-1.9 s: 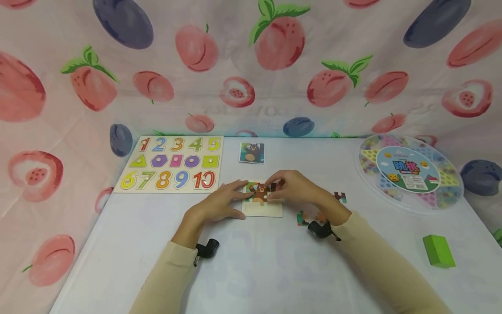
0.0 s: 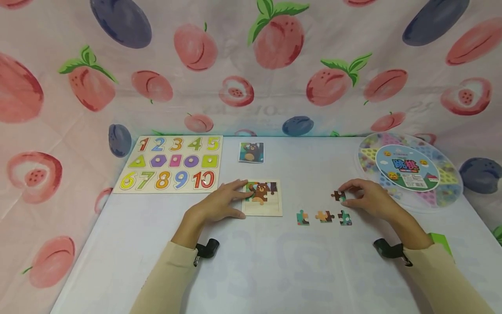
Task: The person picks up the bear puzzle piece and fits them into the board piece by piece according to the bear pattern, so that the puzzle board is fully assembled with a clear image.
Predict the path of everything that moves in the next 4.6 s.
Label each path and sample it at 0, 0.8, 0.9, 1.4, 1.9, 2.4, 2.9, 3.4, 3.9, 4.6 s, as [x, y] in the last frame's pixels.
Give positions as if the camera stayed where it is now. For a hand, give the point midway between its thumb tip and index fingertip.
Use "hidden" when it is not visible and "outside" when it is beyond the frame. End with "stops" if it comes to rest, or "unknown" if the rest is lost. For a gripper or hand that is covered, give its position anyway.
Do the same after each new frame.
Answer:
dark brown and teal jigsaw piece: [339, 195] [338, 195] [337, 194] [320, 184] [297, 185] [277, 188] [272, 195] stops
right hand: [339, 197] [339, 197] [338, 196] [324, 184] [301, 185] [282, 190] [273, 196] stops

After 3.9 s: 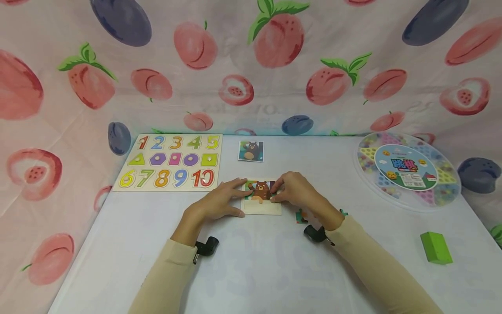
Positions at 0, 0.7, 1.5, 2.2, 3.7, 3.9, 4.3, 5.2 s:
teal and orange corner jigsaw piece: [301, 217] [301, 217] [301, 217] [301, 217] [294, 206] [290, 202] [280, 201] [255, 205]
right hand: [272, 197] [273, 197] [284, 197] [303, 216] [294, 207] [291, 205] [281, 203] [257, 204]

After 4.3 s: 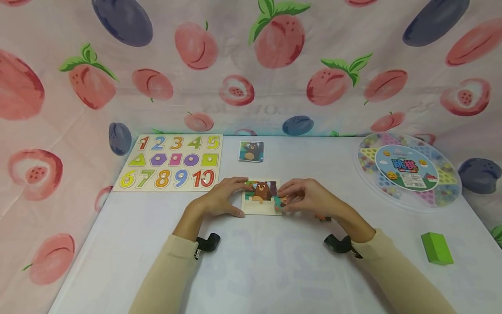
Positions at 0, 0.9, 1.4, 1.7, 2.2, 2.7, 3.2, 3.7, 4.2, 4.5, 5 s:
teal and orange corner jigsaw piece: [281, 201] [256, 205] [251, 204] stops
right hand: [281, 204] [258, 205] [252, 205] [251, 204] [251, 205] [251, 205] [256, 205] [292, 193] [321, 201] [325, 210] [325, 216]

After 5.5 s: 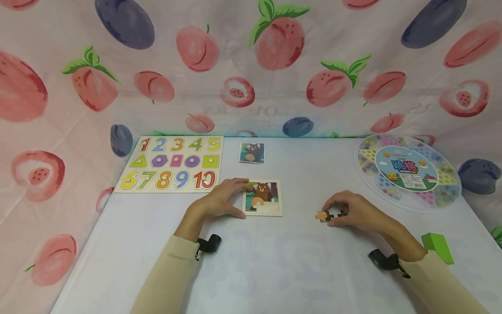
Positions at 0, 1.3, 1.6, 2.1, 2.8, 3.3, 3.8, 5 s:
orange and brown bear belly jigsaw piece: [325, 216] [306, 200] [292, 197] [270, 202] [261, 204] stops
right hand: [326, 218] [309, 202] [295, 199] [274, 203] [263, 207] [264, 209] [264, 210] [293, 196]

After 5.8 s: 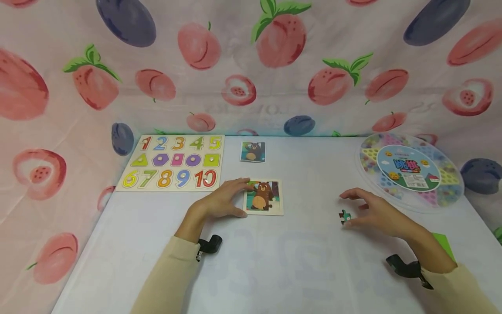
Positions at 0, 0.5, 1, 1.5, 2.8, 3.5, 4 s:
teal corner jigsaw piece with pale spot: [346, 217] [346, 217] [346, 217] [345, 216] [295, 198] [275, 203] hidden
right hand: [341, 208] [343, 214] [342, 218] [342, 217] [294, 198] [275, 206] unknown

